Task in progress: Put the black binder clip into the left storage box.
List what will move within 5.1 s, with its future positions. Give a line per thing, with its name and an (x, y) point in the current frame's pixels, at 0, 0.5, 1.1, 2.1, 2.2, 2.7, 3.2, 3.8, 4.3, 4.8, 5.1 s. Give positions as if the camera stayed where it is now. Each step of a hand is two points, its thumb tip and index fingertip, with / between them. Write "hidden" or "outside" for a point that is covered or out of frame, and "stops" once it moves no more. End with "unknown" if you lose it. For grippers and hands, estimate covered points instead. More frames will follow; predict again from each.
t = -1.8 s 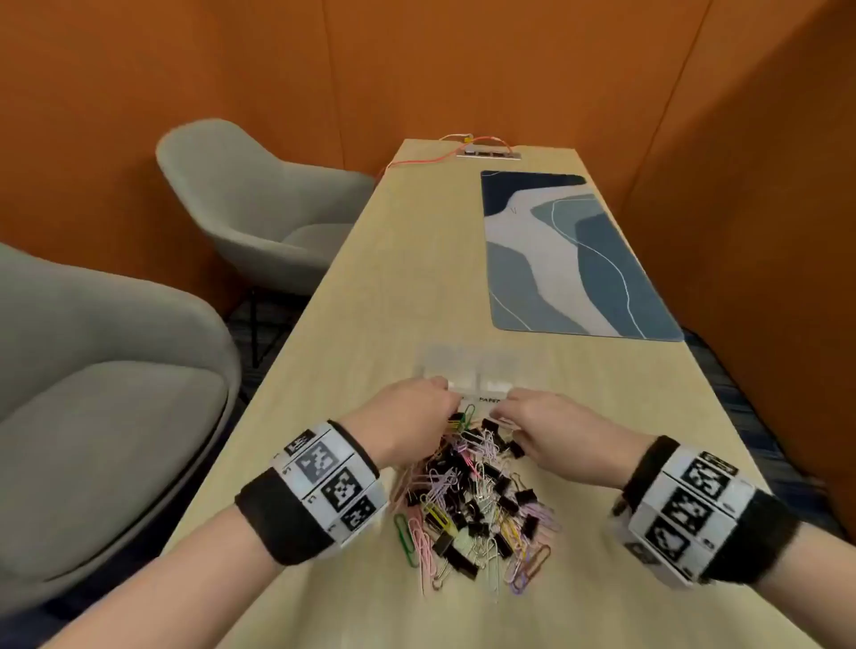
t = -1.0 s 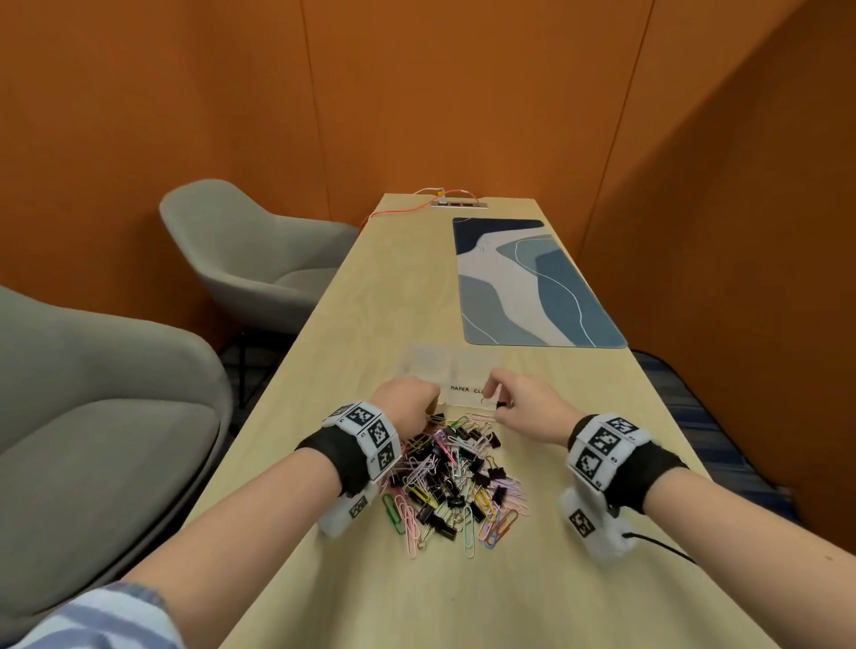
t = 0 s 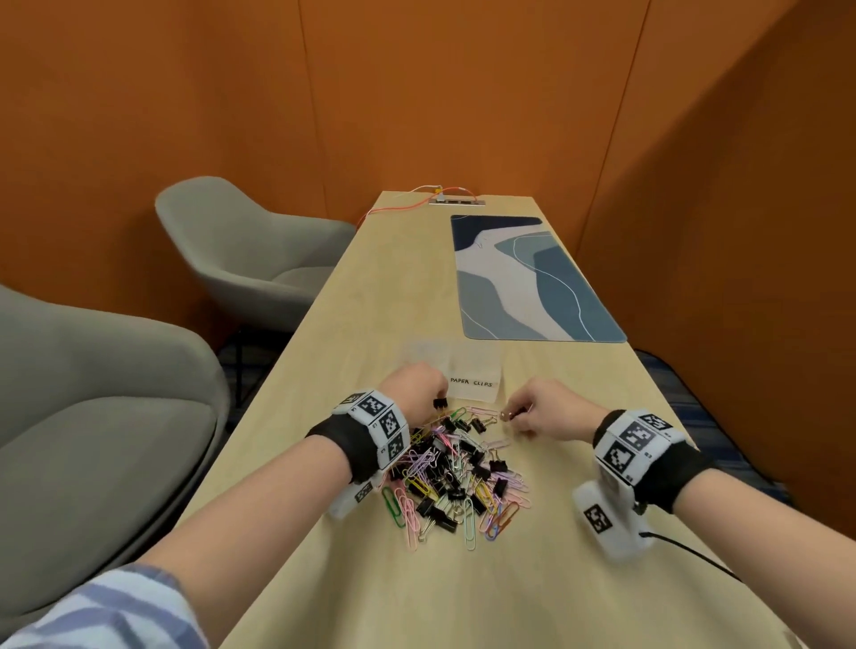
black binder clip: (510, 415) (502, 409) (461, 346) hidden hidden hidden hidden hidden hidden hidden hidden
black binder clip: (440, 403) (440, 411) (421, 344) hidden hidden hidden hidden hidden hidden hidden hidden
black binder clip: hidden hidden hidden hidden hidden (518, 428) (501, 450) (500, 435) (502, 430) (496, 371) (443, 336)
black binder clip: hidden hidden hidden hidden hidden hidden hidden hidden (460, 429) (453, 380) (429, 352)
left hand: (435, 404)/(446, 391) (437, 418)/(449, 405) (412, 353)/(407, 344) (466, 413)/(458, 410) (473, 424)/(464, 410) (461, 412)/(460, 396) (444, 391)/(436, 400) (442, 379)/(445, 384) (463, 437)/(466, 427) (466, 367)/(457, 371) (436, 337)/(424, 343)
right hand: (512, 420)/(503, 420) (505, 404)/(492, 406) (464, 343)/(458, 343) (484, 423)/(478, 419) (481, 426)/(481, 421) (521, 433)/(500, 434) (496, 461)/(494, 457) (507, 433)/(506, 437) (507, 427)/(507, 430) (496, 373)/(497, 378) (445, 337)/(448, 341)

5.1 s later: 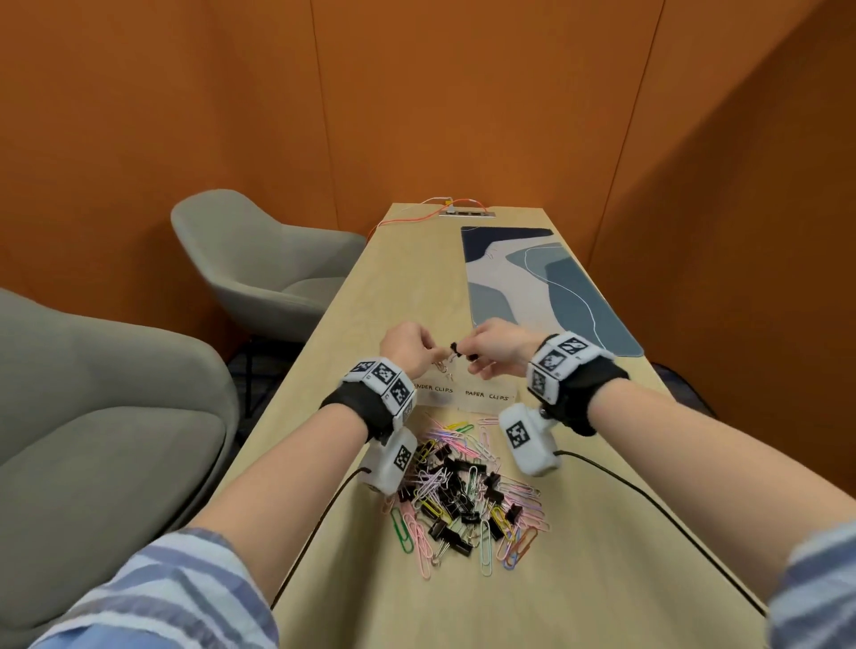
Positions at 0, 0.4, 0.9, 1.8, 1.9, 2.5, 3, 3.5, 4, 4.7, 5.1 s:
black binder clip: (456, 349) (437, 376) (437, 376) (437, 376) (437, 376) hidden hidden hidden hidden hidden hidden
black binder clip: hidden hidden hidden (490, 470) (496, 466) (489, 375) (438, 373) hidden hidden hidden hidden
black binder clip: hidden hidden hidden hidden hidden (466, 410) (426, 369) hidden hidden hidden hidden
black binder clip: hidden hidden hidden hidden hidden hidden hidden hidden hidden (459, 466) (482, 437)
left hand: (449, 351)/(436, 357) (420, 363)/(429, 364) (443, 451)/(448, 436) (472, 465)/(476, 453) (472, 470)/(475, 459) (458, 418)/(457, 410) (432, 357)/(430, 358) (438, 402)/(435, 403) (410, 442)/(421, 442) (423, 464)/(429, 441) (420, 458)/(424, 443)
right hand: (459, 350)/(462, 355) (444, 359)/(437, 352) (464, 473)/(453, 456) (497, 476)/(496, 467) (504, 470)/(504, 460) (492, 389)/(497, 379) (459, 355)/(453, 358) (444, 480)/(436, 461) (478, 433)/(468, 434) (451, 482)/(446, 460) (474, 459)/(474, 441)

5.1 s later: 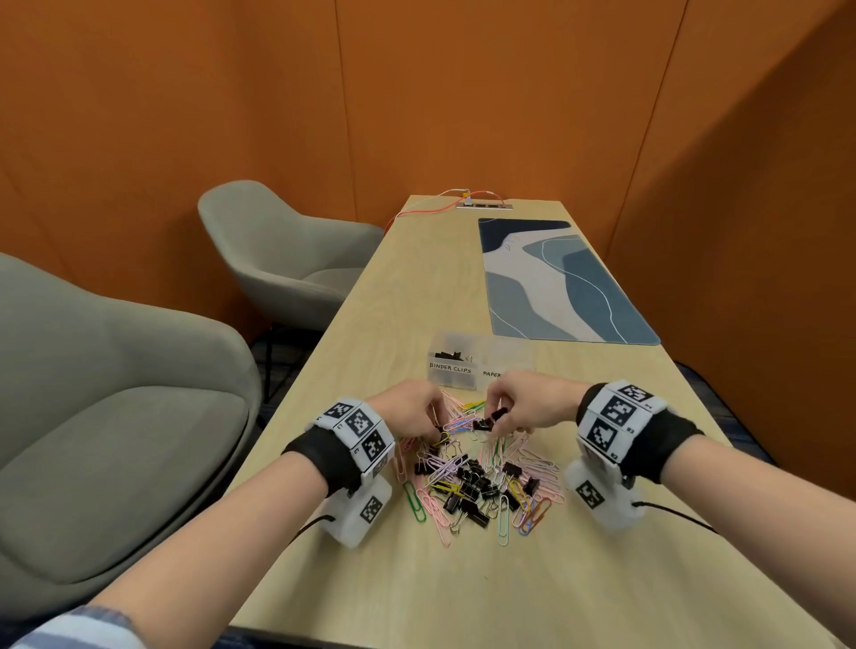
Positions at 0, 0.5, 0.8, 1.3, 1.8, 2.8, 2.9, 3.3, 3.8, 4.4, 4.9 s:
black binder clip: (499, 413) (485, 364) (458, 354) hidden hidden hidden hidden hidden hidden hidden hidden
black binder clip: (440, 436) (439, 393) (445, 332) hidden hidden hidden hidden hidden hidden hidden hidden
black binder clip: hidden (491, 443) (491, 443) (489, 427) (487, 411) (495, 415) (498, 412) (495, 409) (477, 388) hidden hidden
left hand: (439, 433)/(443, 420) (436, 386)/(437, 388) (440, 325)/(443, 332) (460, 422)/(455, 415) (456, 421)/(460, 415) (467, 363)/(459, 369) (462, 348)/(455, 351) (457, 343)/(452, 346) (440, 359)/(446, 354) (474, 463)/(495, 465) (477, 453)/(486, 445)
right hand: (492, 434)/(491, 418) (487, 374)/(485, 371) (468, 349)/(460, 346) (483, 435)/(476, 433) (487, 401)/(484, 402) (486, 407)/(488, 419) (486, 401)/(491, 410) (489, 396)/(490, 409) (472, 377)/(472, 385) (495, 386)/(481, 392) (502, 461)/(494, 452)

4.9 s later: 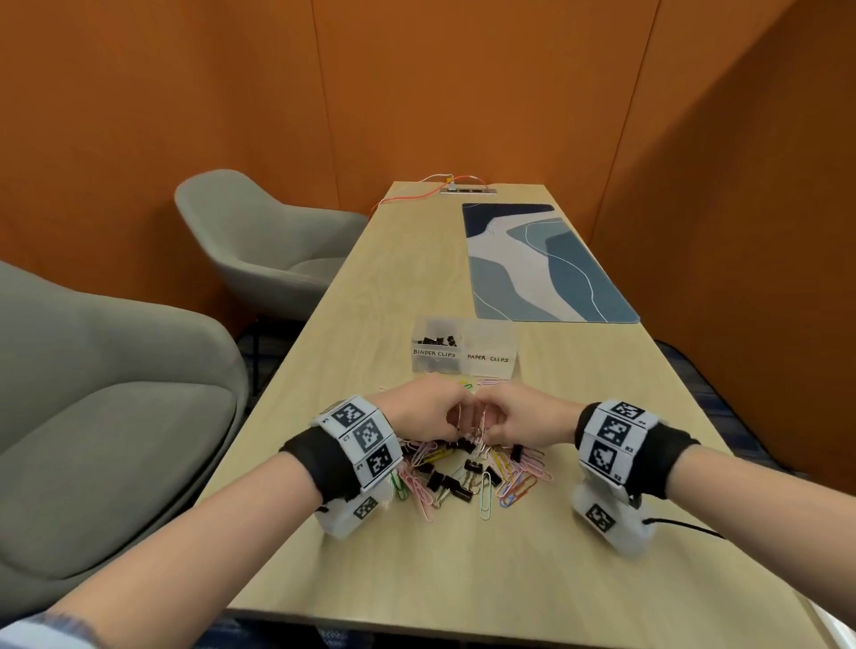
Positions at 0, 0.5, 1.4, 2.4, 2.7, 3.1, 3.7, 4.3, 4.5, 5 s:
black binder clip: hidden hidden hidden (465, 430) (452, 390) (449, 330) hidden hidden hidden hidden
black binder clip: hidden hidden hidden (433, 414) (433, 414) (438, 407) (436, 407) (435, 336) (433, 322) hidden
left hand: (459, 432)/(468, 424) (455, 388)/(469, 393) (466, 423)/(455, 416) (431, 321)/(441, 320) (448, 400)/(450, 386) (439, 416)/(446, 404) (429, 409)/(443, 404) (431, 341)/(436, 331) (429, 323)/(434, 315) (438, 416)/(449, 404)
right hand: (483, 439)/(475, 431) (517, 459)/(497, 448) (465, 322)/(453, 319) (459, 438)/(445, 424) (463, 383)/(455, 390) (453, 314)/(441, 317) (469, 475)/(457, 462) (455, 329)/(452, 322) (451, 326)/(438, 316) (493, 497)/(477, 479)

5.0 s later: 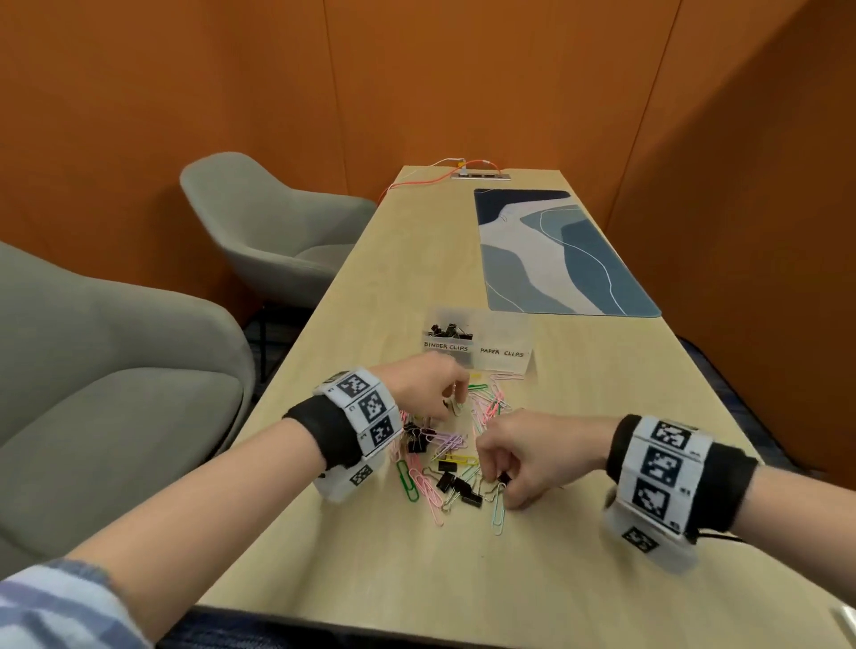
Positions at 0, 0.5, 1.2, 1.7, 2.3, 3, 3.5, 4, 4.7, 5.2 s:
black binder clip: (416, 444) (416, 444) (417, 445) (414, 437) (425, 353) hidden hidden hidden hidden hidden
black binder clip: hidden hidden hidden hidden hidden hidden hidden (449, 465) (462, 448) (470, 341)
black binder clip: hidden hidden hidden hidden (436, 479) (436, 479) (436, 479) (436, 479) (443, 451) (433, 432)
left hand: (449, 413)/(460, 400) (442, 390)/(454, 382) (428, 430)/(410, 424) (413, 423)/(415, 425) (421, 342)/(420, 340) (416, 391)/(431, 386) (423, 446)/(435, 423) (415, 402)/(414, 407) (447, 462)/(441, 428) (433, 439)/(431, 423)
right hand: (507, 500)/(490, 480) (508, 446)/(487, 439) (445, 494)/(464, 471) (457, 465)/(450, 461) (478, 345)/(465, 342) (462, 484)/(443, 461) (465, 464)/(452, 459) (467, 448)/(455, 446) (466, 448)/(456, 442) (475, 347)/(471, 342)

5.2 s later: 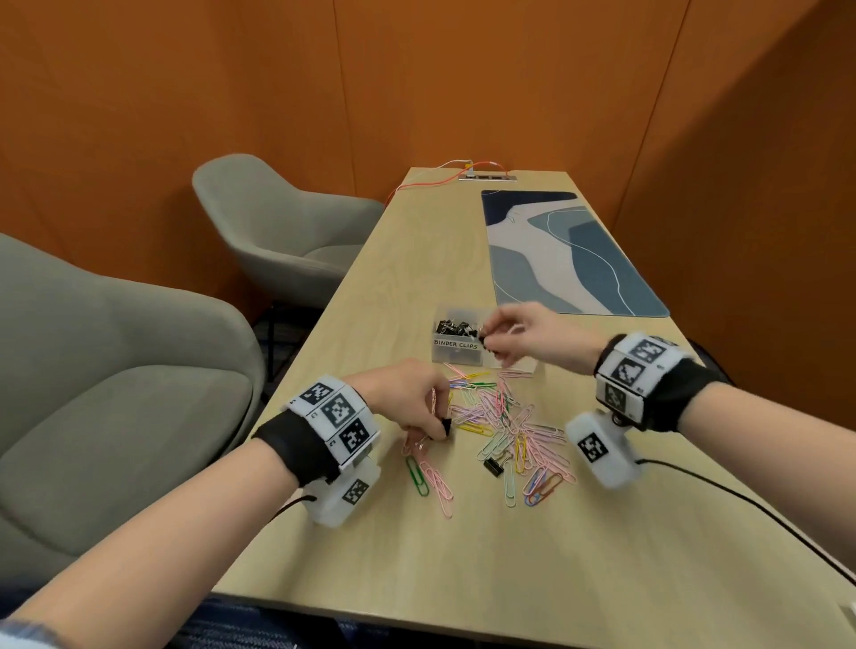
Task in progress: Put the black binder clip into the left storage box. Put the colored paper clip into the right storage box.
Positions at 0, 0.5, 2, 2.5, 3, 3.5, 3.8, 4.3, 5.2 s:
black binder clip: (445, 427) (450, 307) hidden hidden hidden hidden hidden hidden hidden
bunch of colored paper clips: hidden hidden hidden (478, 389) (476, 381) (476, 332) (498, 295) (510, 326) (509, 333)
pink paper clips: hidden hidden hidden (504, 391) (515, 380) (517, 296) hidden hidden hidden
left hand: (445, 435)/(443, 419) (452, 314)/(444, 310) (413, 384)/(405, 370) (479, 402)/(475, 377) (464, 392)/(470, 376) (469, 344)/(469, 329) (486, 307)/(490, 296) (500, 314)/(507, 316) (467, 416)/(473, 381)
right hand: (487, 344)/(482, 339) (482, 336)/(473, 337) (482, 311)/(458, 316) (501, 406)/(494, 384) (516, 400)/(509, 389) (518, 309)/(512, 302) (540, 318)/(512, 312) (562, 346)/(534, 346) (509, 401)/(491, 393)

